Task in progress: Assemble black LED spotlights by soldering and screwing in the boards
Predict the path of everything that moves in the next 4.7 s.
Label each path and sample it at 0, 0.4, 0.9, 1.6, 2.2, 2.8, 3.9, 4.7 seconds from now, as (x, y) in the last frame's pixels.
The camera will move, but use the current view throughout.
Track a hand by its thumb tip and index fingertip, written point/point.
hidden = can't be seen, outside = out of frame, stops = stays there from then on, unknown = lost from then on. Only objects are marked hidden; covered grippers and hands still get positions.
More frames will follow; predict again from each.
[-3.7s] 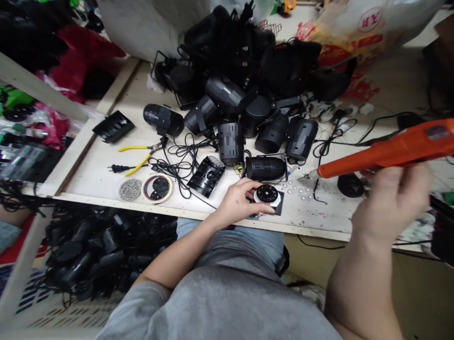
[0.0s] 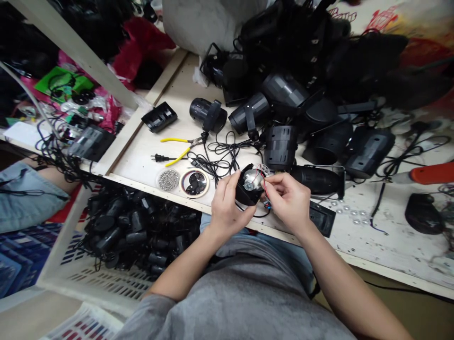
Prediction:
left hand: (252, 197)/(242, 170) (251, 197)/(243, 170) (252, 197)/(244, 170) (252, 197)/(245, 170) (252, 197)/(246, 170) (252, 197)/(246, 170) (260, 196)/(247, 169) (261, 208)/(243, 186)

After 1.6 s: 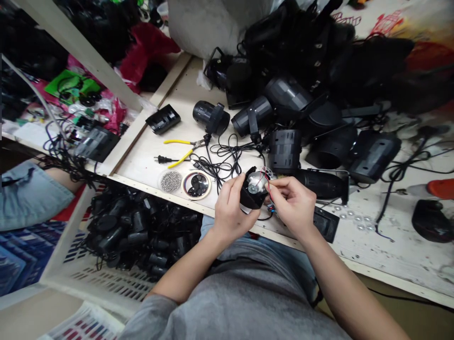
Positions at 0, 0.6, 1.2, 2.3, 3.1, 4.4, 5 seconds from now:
left hand: (253, 200)/(247, 173) (254, 200)/(248, 173) (254, 200)/(248, 173) (262, 199)/(249, 172) (263, 211)/(244, 189) (245, 181)/(242, 187) (225, 206)/(231, 204)
right hand: (268, 184)/(268, 187) (268, 185)/(267, 187) (268, 184)/(267, 186) (266, 183)/(264, 185) (266, 188)/(261, 187) (282, 197)/(284, 181) (275, 202)/(276, 194)

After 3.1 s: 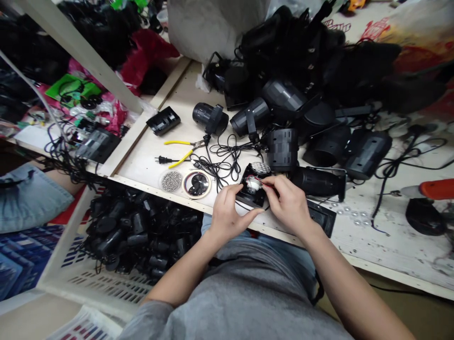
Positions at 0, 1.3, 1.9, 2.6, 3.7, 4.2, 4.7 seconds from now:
left hand: (262, 208)/(244, 187) (244, 179)/(242, 185) (225, 205)/(231, 203) (240, 208)/(243, 207) (253, 217)/(243, 185) (248, 203)/(245, 182) (249, 206)/(247, 183)
right hand: (265, 186)/(260, 185) (280, 194)/(282, 178) (274, 199)/(275, 191) (265, 200)/(271, 192) (254, 207)/(257, 204) (253, 199)/(244, 200) (262, 198)/(252, 201)

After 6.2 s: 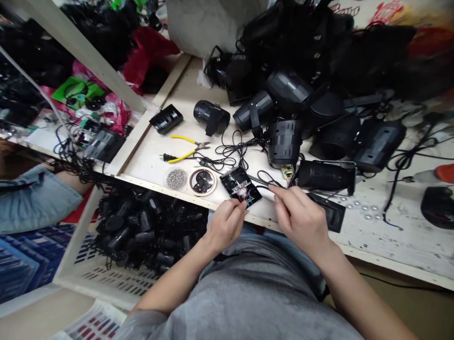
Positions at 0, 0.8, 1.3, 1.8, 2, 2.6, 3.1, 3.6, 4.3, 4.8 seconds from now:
black housing half with bracket: (326, 177) (326, 177) (326, 177) (326, 177) (326, 177) (326, 177) (326, 177) (324, 175) (325, 176) (264, 186)
black power cord: (273, 182) (274, 181) (272, 178) (275, 179) (280, 188) (284, 206) stops
left hand: (245, 211)/(250, 203) (246, 212)/(250, 206) (246, 212)/(249, 206) (242, 210)/(245, 205) (241, 209)/(243, 204) (237, 205)/(244, 199) (233, 204)/(250, 197) (245, 204)/(250, 195) (239, 202)/(242, 198) (245, 211)/(228, 178)
right hand: (277, 197)/(268, 186) (262, 201)/(263, 206) (257, 197)/(256, 201) (258, 206)/(258, 211) (258, 213)/(250, 205) (249, 197)/(238, 196) (256, 200)/(247, 200) (308, 172)/(354, 152) (302, 178)/(327, 162) (261, 214)/(254, 182)

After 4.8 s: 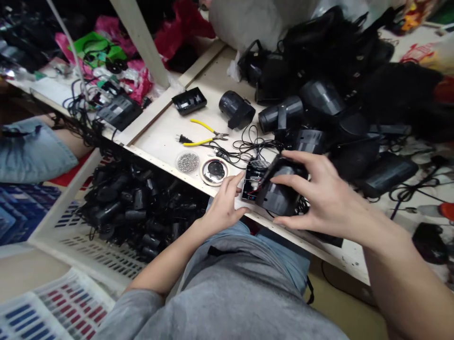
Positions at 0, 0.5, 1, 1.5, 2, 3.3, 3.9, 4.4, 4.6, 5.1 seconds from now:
black housing half with bracket: (282, 186) (267, 172) (260, 179) (259, 181) (259, 180) (258, 180) (262, 183) (260, 182) (259, 184) (252, 181)
left hand: (252, 208)/(244, 172) (253, 207)/(243, 173) (250, 204)/(242, 171) (247, 200)/(242, 171) (247, 201)/(242, 172) (246, 202)/(241, 170) (265, 185)/(245, 160) (269, 185)/(255, 163) (276, 193)/(266, 176) (265, 181)/(255, 175)
right hand: (275, 212)/(274, 180) (271, 193)/(265, 164) (260, 204)/(254, 177) (258, 204)/(252, 179) (257, 201)/(252, 179) (255, 207)/(251, 180) (279, 180)/(283, 160) (265, 186)/(266, 177) (263, 193)/(268, 177) (258, 193)/(262, 180)

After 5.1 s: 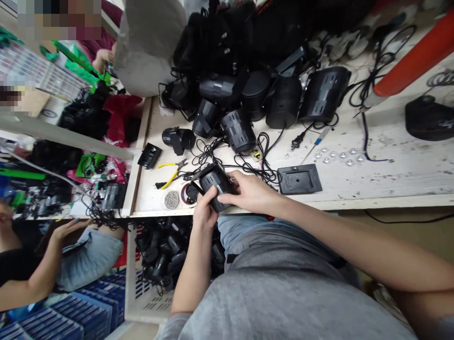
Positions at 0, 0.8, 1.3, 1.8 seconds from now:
black housing half with bracket: (216, 186) (214, 185) (207, 172) (213, 172)
left hand: (216, 184)/(216, 180) (187, 175)/(214, 171) (184, 165)/(211, 155) (193, 174)/(215, 159)
right hand: (218, 195)/(224, 179) (225, 173)/(226, 174) (208, 194)/(211, 164) (214, 191)/(220, 161)

